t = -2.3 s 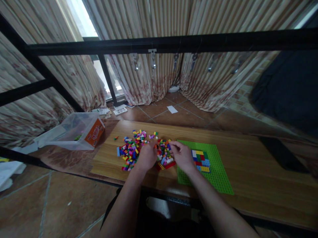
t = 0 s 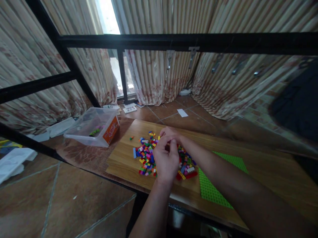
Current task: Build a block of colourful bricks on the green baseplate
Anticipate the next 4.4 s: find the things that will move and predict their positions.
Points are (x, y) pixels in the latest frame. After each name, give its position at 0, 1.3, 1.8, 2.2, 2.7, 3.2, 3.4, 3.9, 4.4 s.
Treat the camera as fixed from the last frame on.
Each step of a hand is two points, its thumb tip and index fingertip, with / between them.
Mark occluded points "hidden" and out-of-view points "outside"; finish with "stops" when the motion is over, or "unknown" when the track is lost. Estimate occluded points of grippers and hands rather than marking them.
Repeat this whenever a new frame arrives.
white rectangular brick: hidden hidden (170, 139) (194, 154) (185, 147) (196, 151) (211, 156) (248, 171) (239, 183)
left hand: (175, 140)/(177, 138) (143, 135)/(141, 133) (175, 142)/(173, 144) (197, 158)/(198, 162) (186, 147)/(185, 149) (206, 153)/(198, 153) (217, 158)/(209, 155) (241, 169)/(235, 167) (218, 172)/(213, 163)
right hand: (160, 139)/(160, 138) (158, 142)/(156, 142) (172, 140)/(169, 138) (197, 156)/(194, 154) (184, 153)/(178, 146) (197, 150)/(192, 146) (213, 156)/(207, 150) (250, 172)/(243, 164) (237, 181)/(234, 173)

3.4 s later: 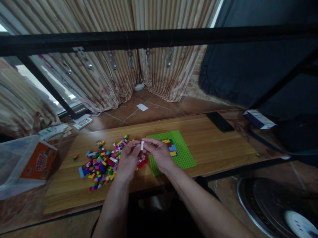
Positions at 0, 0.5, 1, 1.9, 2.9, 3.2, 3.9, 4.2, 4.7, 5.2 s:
white rectangular brick: (143, 145) (171, 143) (178, 152) (176, 154) (146, 173) (141, 172) stops
left hand: (145, 144)/(143, 144) (165, 144)/(165, 143) (161, 152)/(158, 146) (161, 154)/(158, 146) (124, 147)/(125, 146) (120, 148)/(122, 148) unknown
right hand: (143, 144)/(141, 140) (171, 143)/(169, 139) (175, 152)/(174, 146) (174, 153)/(175, 148) (145, 172)/(142, 172) (143, 172)/(139, 169) (142, 159)/(142, 159) (140, 159)/(139, 159) (137, 161)/(133, 160) (148, 154)/(147, 155)

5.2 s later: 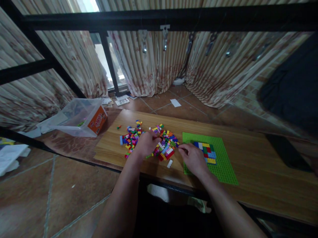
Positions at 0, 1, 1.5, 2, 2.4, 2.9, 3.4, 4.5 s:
small red brick: (177, 147) (221, 141) (221, 157) (217, 158) stops
left hand: (159, 140)/(157, 144) (181, 139)/(177, 138) (162, 135)/(162, 135) (165, 134)/(163, 135) (167, 132)/(165, 132) (168, 133)/(167, 132) (169, 134)/(168, 133) (161, 131)/(162, 132)
right hand: (181, 148)/(178, 148) (221, 142)/(217, 143) (222, 159)/(220, 161) (216, 157)/(216, 159) (218, 156)/(217, 161) (217, 157)/(217, 161) (216, 157)/(216, 160) (175, 163)/(173, 164)

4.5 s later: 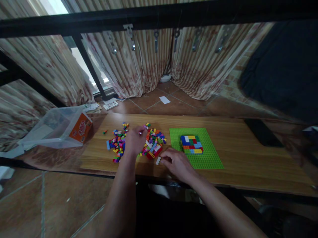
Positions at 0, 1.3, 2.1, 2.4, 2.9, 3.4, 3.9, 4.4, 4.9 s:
small purple brick: hidden hidden hidden (159, 145) (202, 139) (195, 144) stops
left hand: (146, 131)/(148, 132) (140, 132)/(143, 133) (142, 131)/(143, 132) (145, 131)/(146, 132) (162, 135)/(163, 137) (164, 136)/(165, 137) stops
right hand: (162, 160)/(160, 161) (156, 155)/(153, 154) (153, 155)/(152, 157) (161, 149)/(158, 150) (202, 141)/(199, 141) (196, 146)/(195, 145) stops

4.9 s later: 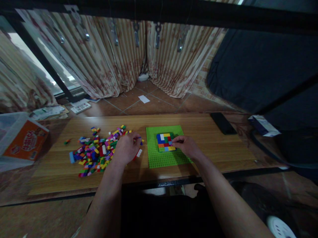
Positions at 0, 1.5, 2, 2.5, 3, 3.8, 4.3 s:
left hand: (140, 139)/(142, 140) (142, 141)/(144, 141) (142, 141)/(144, 141) (141, 140)/(143, 140) (120, 133)/(123, 132) (108, 134)/(112, 134) (106, 135)/(110, 135)
right hand: (172, 145)/(172, 143) (172, 143)/(171, 143) (170, 145)/(171, 143) (170, 144)/(170, 143) (169, 133)/(168, 136) (123, 165)/(120, 163) (121, 162)/(121, 159)

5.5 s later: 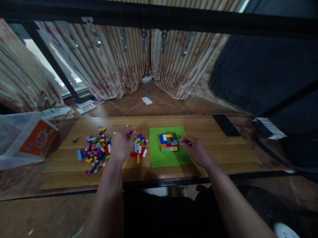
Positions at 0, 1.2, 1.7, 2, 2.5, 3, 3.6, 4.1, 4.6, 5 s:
left hand: (135, 133)/(136, 132) (136, 133)/(137, 132) (136, 133)/(137, 132) (136, 133)/(137, 131) (136, 133)/(137, 132) (136, 133)/(138, 132) (124, 130)/(125, 129) (111, 130)/(113, 127) (109, 132)/(111, 129) (108, 132)/(110, 129)
right hand: (181, 142)/(179, 143) (174, 146)/(175, 144) (176, 145)/(176, 144) (175, 145)/(175, 145) (175, 144)/(175, 144) (174, 145)/(175, 145) (175, 132)/(176, 135) (133, 161)/(129, 161) (122, 162)/(121, 162) (125, 166)/(123, 165)

